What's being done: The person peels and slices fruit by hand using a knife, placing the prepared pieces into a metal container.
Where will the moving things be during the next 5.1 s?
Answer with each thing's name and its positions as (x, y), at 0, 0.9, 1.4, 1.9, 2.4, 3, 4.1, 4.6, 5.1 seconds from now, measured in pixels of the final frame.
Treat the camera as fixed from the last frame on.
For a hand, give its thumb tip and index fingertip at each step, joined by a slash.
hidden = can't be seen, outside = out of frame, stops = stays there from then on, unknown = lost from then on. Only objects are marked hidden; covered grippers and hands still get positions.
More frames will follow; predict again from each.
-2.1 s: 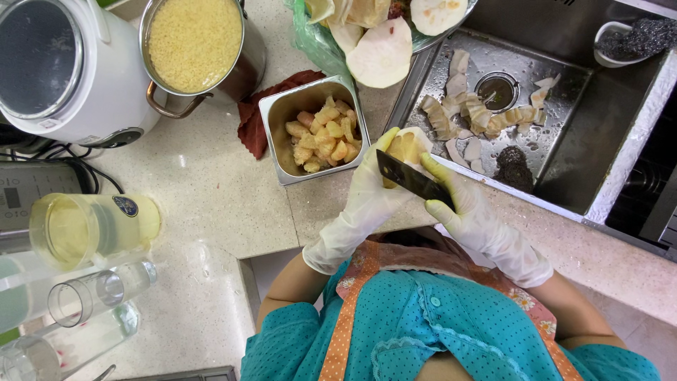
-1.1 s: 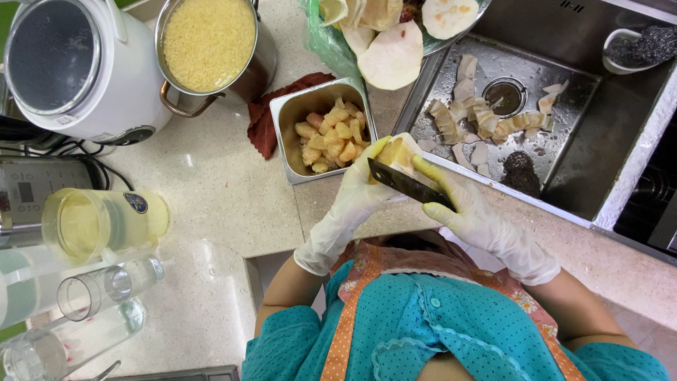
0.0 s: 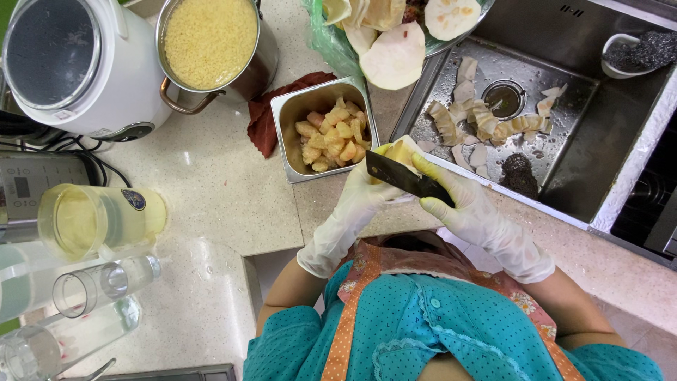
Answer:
black kitchen knife: (422, 186) (444, 159) (429, 129) (373, 171) (385, 123) (387, 105) (386, 179) (397, 178) (420, 154)
peeled pomelo section: (400, 159) (393, 165) (378, 178) (357, 195) (356, 183) (324, 183) (361, 159) (384, 158) (381, 173)
pomelo flesh chunk: hidden hidden (397, 160) (384, 159) (372, 159) (372, 126) hidden hidden hidden
left hand: (409, 185)/(399, 150) (405, 185)/(388, 142) (389, 199)/(378, 150) (376, 197)/(368, 164) (368, 203)/(350, 158) (332, 207)/(322, 156) (379, 188)/(363, 141) (393, 189)/(383, 153) (390, 197)/(383, 154)
right hand: (421, 204)/(419, 160) (420, 181)/(436, 138) (409, 145)/(407, 153) (368, 175)/(366, 150) (367, 137)/(367, 150) (370, 103)/(365, 123) (398, 200)/(385, 162) (397, 197)/(396, 165) (431, 134)/(406, 149)

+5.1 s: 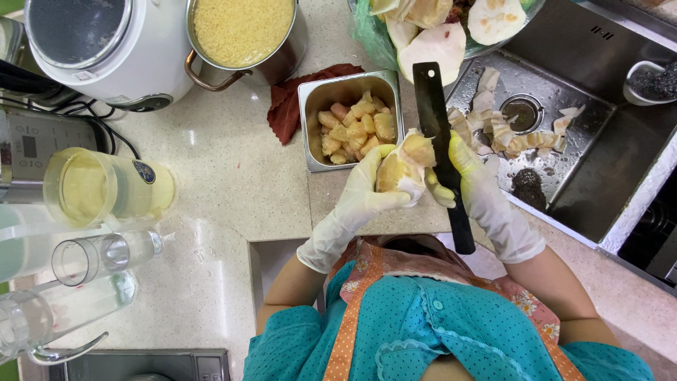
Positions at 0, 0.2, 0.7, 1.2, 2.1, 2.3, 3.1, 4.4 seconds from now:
black kitchen knife: (442, 157) (463, 161) (408, 152) (392, 105) (412, 181) (416, 182) (446, 175) (418, 185)
peeled pomelo section: (401, 171) (394, 165) (382, 197) (334, 179) (398, 161) (405, 161) (415, 159) (379, 178)
pomelo flesh chunk: hidden hidden hidden (376, 122) (379, 100) stops
left hand: (408, 196)/(404, 152) (404, 191)/(395, 148) (387, 221)/(389, 174) (336, 208)/(333, 162) (411, 186)/(402, 142) (416, 190)/(409, 143) (424, 182)/(414, 148) (391, 191)/(385, 153)
right hand: (458, 138)/(428, 150) (430, 165)/(444, 140) (387, 169)/(391, 163) (381, 94)/(378, 107) (425, 204)/(413, 170) (428, 206)/(420, 170) (454, 179)/(434, 165) (426, 183)/(392, 169)

